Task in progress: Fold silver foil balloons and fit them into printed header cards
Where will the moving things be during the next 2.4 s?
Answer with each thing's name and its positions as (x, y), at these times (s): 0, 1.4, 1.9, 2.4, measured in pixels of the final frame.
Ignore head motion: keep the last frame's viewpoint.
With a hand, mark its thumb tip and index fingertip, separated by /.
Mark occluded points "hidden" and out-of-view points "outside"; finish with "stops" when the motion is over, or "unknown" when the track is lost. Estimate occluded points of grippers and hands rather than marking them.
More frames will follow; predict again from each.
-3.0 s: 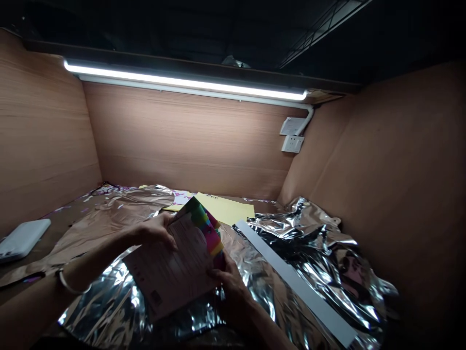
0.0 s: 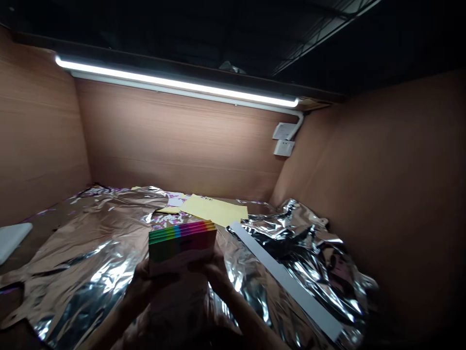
stack of printed header cards: (182, 262) (197, 265) stops
long white paper strip: (284, 277) (280, 272) (261, 269) (262, 270)
left hand: (178, 277)/(174, 270) (192, 262)/(196, 254) stops
right hand: (193, 263)/(195, 243) (236, 239)/(240, 238) (253, 253)/(260, 261) (254, 253)/(259, 257)

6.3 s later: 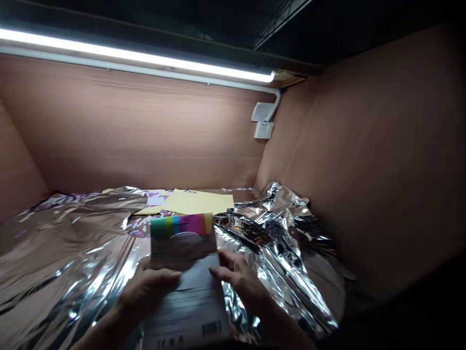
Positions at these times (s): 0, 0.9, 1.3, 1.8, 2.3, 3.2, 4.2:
stack of printed header cards: (185, 282) (194, 228) (207, 243) (207, 273) (200, 276) (202, 281) (199, 278)
long white paper strip: hidden hidden hidden (162, 266) (174, 270) (193, 277) hidden
left hand: (179, 275)/(187, 258) (189, 232)/(196, 221) (174, 228)/(175, 233) (168, 256)/(175, 269) unknown
right hand: (212, 267)/(205, 262) (209, 229)/(211, 220) (219, 238)/(220, 233) (216, 263)/(217, 264) (214, 273)/(199, 264) (212, 282)/(190, 272) (208, 283)/(199, 276)

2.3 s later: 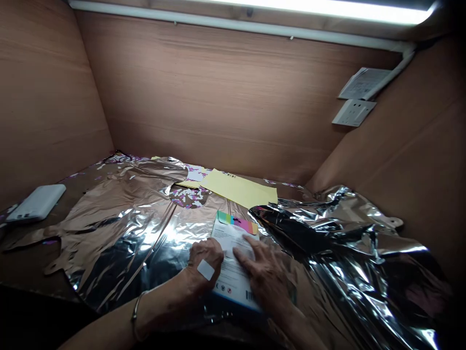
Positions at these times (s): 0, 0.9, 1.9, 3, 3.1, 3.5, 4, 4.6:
long white paper strip: (212, 244) (226, 255) hidden hidden hidden hidden hidden hidden
small white sticker: hidden (197, 296) (194, 296) (191, 289) (191, 288) (188, 284) (193, 280) (197, 287)
right hand: (251, 260)/(235, 246) (247, 267)/(225, 250) (246, 269)/(236, 258) (259, 286)/(245, 257) (254, 286)/(241, 259) (251, 287)/(239, 260) (251, 284)/(239, 260) (222, 294)/(217, 297)

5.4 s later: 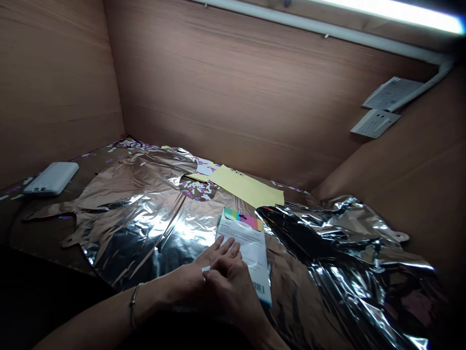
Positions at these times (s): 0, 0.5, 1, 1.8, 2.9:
small white sticker: (207, 271) (206, 270) (205, 269) (213, 216) hidden
left hand: (234, 285)/(242, 255) (234, 305)/(242, 264) (233, 310)/(240, 276) (239, 312)/(244, 258) (240, 310)/(245, 256)

